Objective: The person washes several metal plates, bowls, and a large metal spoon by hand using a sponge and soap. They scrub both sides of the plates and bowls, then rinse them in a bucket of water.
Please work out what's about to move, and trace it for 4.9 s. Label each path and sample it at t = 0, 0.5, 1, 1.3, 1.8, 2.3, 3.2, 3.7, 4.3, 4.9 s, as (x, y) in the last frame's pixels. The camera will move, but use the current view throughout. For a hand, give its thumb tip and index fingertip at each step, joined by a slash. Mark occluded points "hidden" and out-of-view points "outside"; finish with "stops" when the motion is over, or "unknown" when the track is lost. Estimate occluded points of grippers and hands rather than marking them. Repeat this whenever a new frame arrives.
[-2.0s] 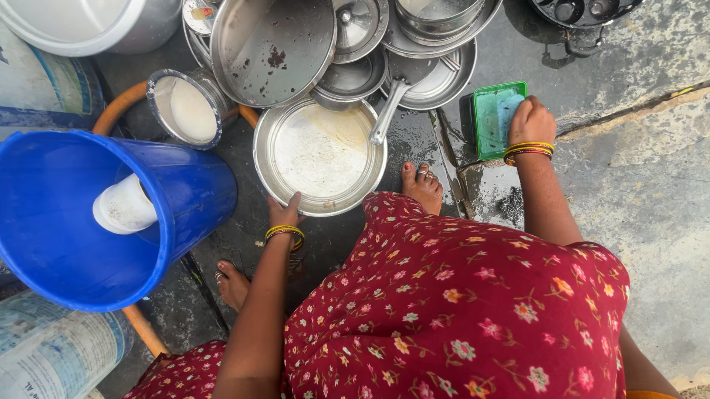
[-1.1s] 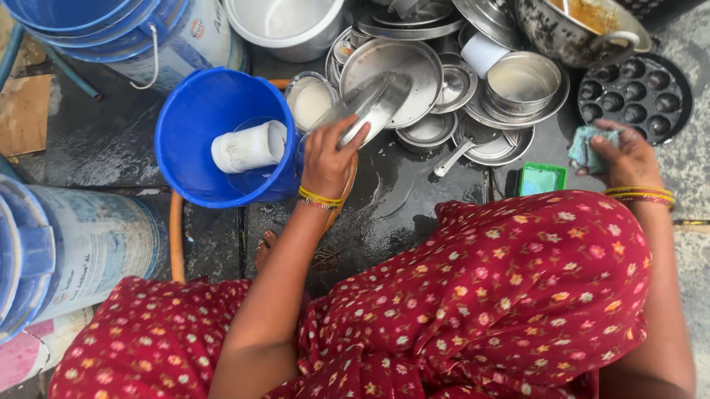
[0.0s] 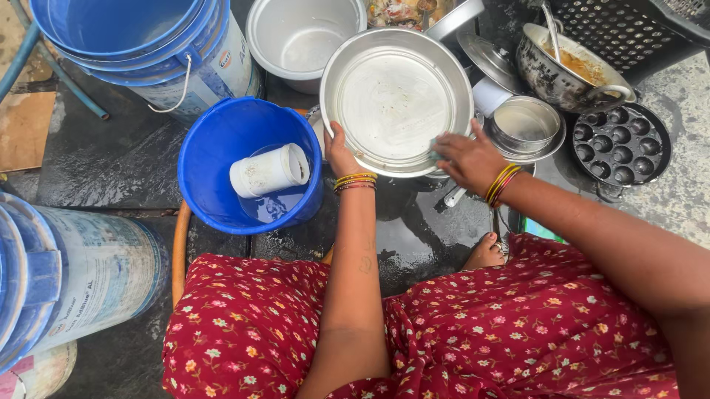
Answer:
large deep steel plate: (396, 102) (414, 108) (404, 100) (404, 104) (448, 142) (472, 112) (442, 101) (441, 91) (399, 89) (399, 94)
blue-green scrub sponge: (440, 150) (460, 154) (441, 147) (437, 161) (484, 82) (465, 64) (475, 95) (481, 87) (451, 107) (454, 115)
left hand: (339, 123)/(342, 109) (345, 120)/(359, 109) (368, 122)/(364, 109) (342, 114)/(342, 100) (398, 118)/(406, 107) (407, 118)/(409, 100) (377, 113)/(383, 99) (387, 105)/(382, 84) (358, 104)/(349, 87) (336, 111)/(337, 95)
right hand: (443, 167)/(434, 143) (469, 161)/(453, 153) (447, 161)/(433, 152) (458, 182)/(430, 165) (492, 116)/(459, 105) (451, 96)/(459, 53) (448, 118)/(462, 79) (489, 102)/(474, 76) (464, 122)/(448, 105) (452, 136)/(443, 111)

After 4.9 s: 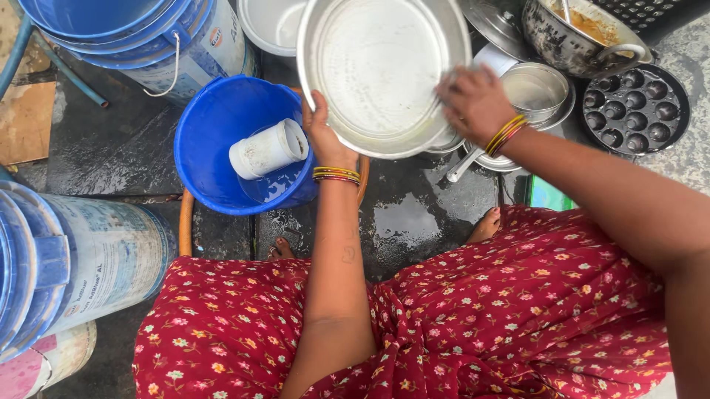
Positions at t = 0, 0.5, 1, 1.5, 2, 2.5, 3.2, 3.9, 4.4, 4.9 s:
large deep steel plate: (384, 69) (378, 73) (387, 67) (442, 128) (432, 83) (423, 76) (378, 66) (464, 89) (455, 97) (441, 84)
blue-green scrub sponge: (446, 89) (446, 102) (410, 124) (448, 49) (388, 131) (397, 97) (421, 138) hidden hidden (461, 19)
left hand: (315, 93)/(318, 73) (303, 91)/(325, 78) (348, 94)/(341, 84) (375, 105)/(382, 95) (364, 87)/(369, 76) (353, 83)/(359, 71) (322, 92)/(310, 77) (385, 85)/(391, 112) (400, 103)/(395, 119) (394, 95)/(391, 111)
right hand: (445, 112)/(434, 85) (452, 123)/(435, 113) (425, 138)/(402, 127) (473, 79)/(433, 75) (400, 177)/(379, 139) (400, 139)/(387, 97) (417, 145)/(418, 121) (419, 72)/(420, 44) (446, 60)/(442, 45) (451, 35)/(474, 6)

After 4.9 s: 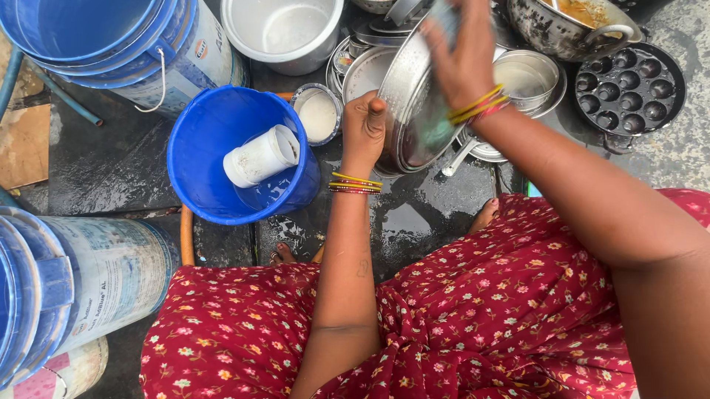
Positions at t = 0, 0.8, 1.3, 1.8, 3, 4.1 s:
blue-green scrub sponge: (444, 22) (456, 19) (464, 16) (442, 40) (428, 64) (443, 56)
left hand: (380, 103)/(380, 118) (379, 106)/(375, 124) (397, 106)/(388, 126) (425, 107)/(402, 120) (412, 100)/(404, 117) (427, 112)/(407, 124)

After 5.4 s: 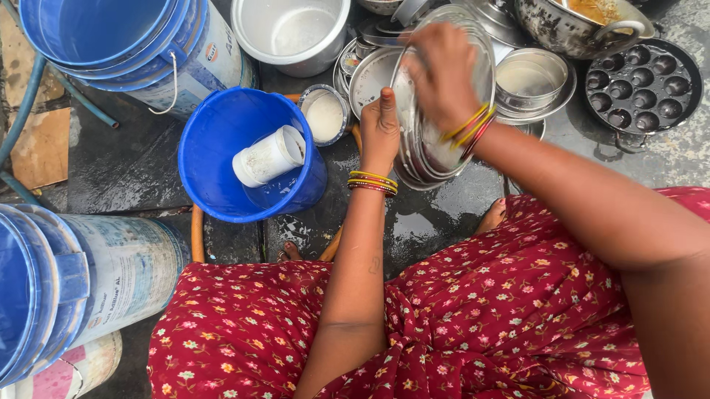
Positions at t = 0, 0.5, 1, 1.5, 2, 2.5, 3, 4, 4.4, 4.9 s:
large deep steel plate: (444, 98) (448, 106) (449, 105) (451, 114) (448, 114) (415, 83) (415, 70) (465, 110) (468, 121) (477, 130)
left hand: (386, 88)/(390, 122) (396, 115)/(395, 131) (427, 132)/(414, 126) (448, 137)/(433, 118) (431, 116)/(417, 125) (334, 89)/(363, 86) (344, 84)/(367, 102) (450, 132)/(432, 128) (450, 139)/(433, 136) (391, 84)/(405, 119)
right hand: (408, 66)/(410, 42) (438, 27)/(426, 24) (475, 11)/(455, 8) (423, 58)/(402, 59) (412, 62)/(399, 62) (417, 91)/(436, 43) (416, 78)/(443, 36) (434, 46)/(421, 34) (442, 24)/(438, 25) (460, 21)/(458, 14)

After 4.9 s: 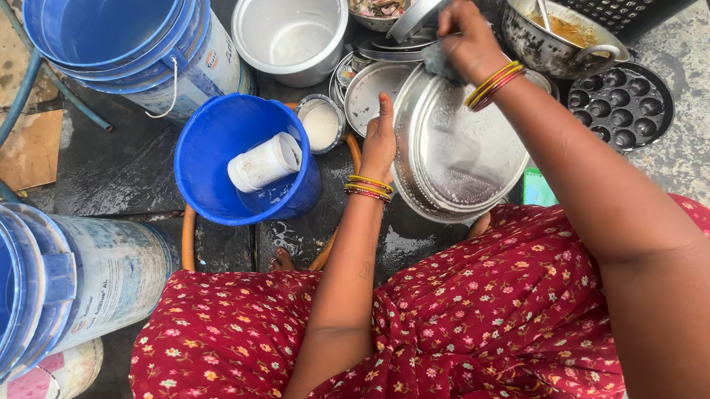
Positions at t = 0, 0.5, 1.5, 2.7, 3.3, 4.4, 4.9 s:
large deep steel plate: (460, 142) (419, 91) (398, 84) (365, 83) (365, 82) (398, 92) (346, 73)
blue-green scrub sponge: (443, 61) hidden hidden hidden hidden (369, 137) (397, 117)
left hand: (380, 96)/(393, 130) (346, 91)/(361, 123) (319, 99)/(350, 100) (314, 110)/(325, 103) (312, 105)/(316, 96) (337, 95)/(336, 75) (304, 95)/(295, 76)
right hand: (445, 40)/(443, 34) (459, 11)/outside (474, 6)/outside (416, 137)/(393, 124) (406, 131)/(392, 122) (377, 184)/(360, 139) (393, 134)/(388, 103)

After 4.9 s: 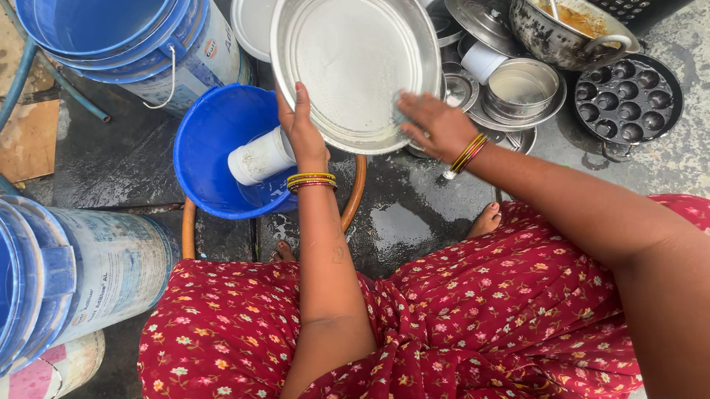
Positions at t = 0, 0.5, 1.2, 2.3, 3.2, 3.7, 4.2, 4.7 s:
large deep steel plate: (356, 64) (360, 83) (395, 70) (393, 222) (400, 230) stops
blue-green scrub sponge: (404, 111) (430, 105) (385, 127) hidden hidden hidden (366, 135) (399, 127)
small steel plate: (454, 89) hidden hidden (463, 93) (427, 113) (424, 119) (391, 110) (393, 93)
left hand: (310, 87)/(300, 68) (287, 92)/(306, 83) (338, 103)/(328, 92) (355, 195)/(355, 183) (376, 138)/(393, 150) (385, 118)/(403, 117) (333, 104)/(355, 97) (339, 99)/(363, 91)
right hand: (400, 129)/(395, 96) (428, 129)/(407, 116) (400, 146)/(381, 125) (466, 132)/(465, 127) (442, 96)/(440, 99) (411, 129)/(404, 81) (381, 166)/(362, 126) (411, 137)/(391, 128)

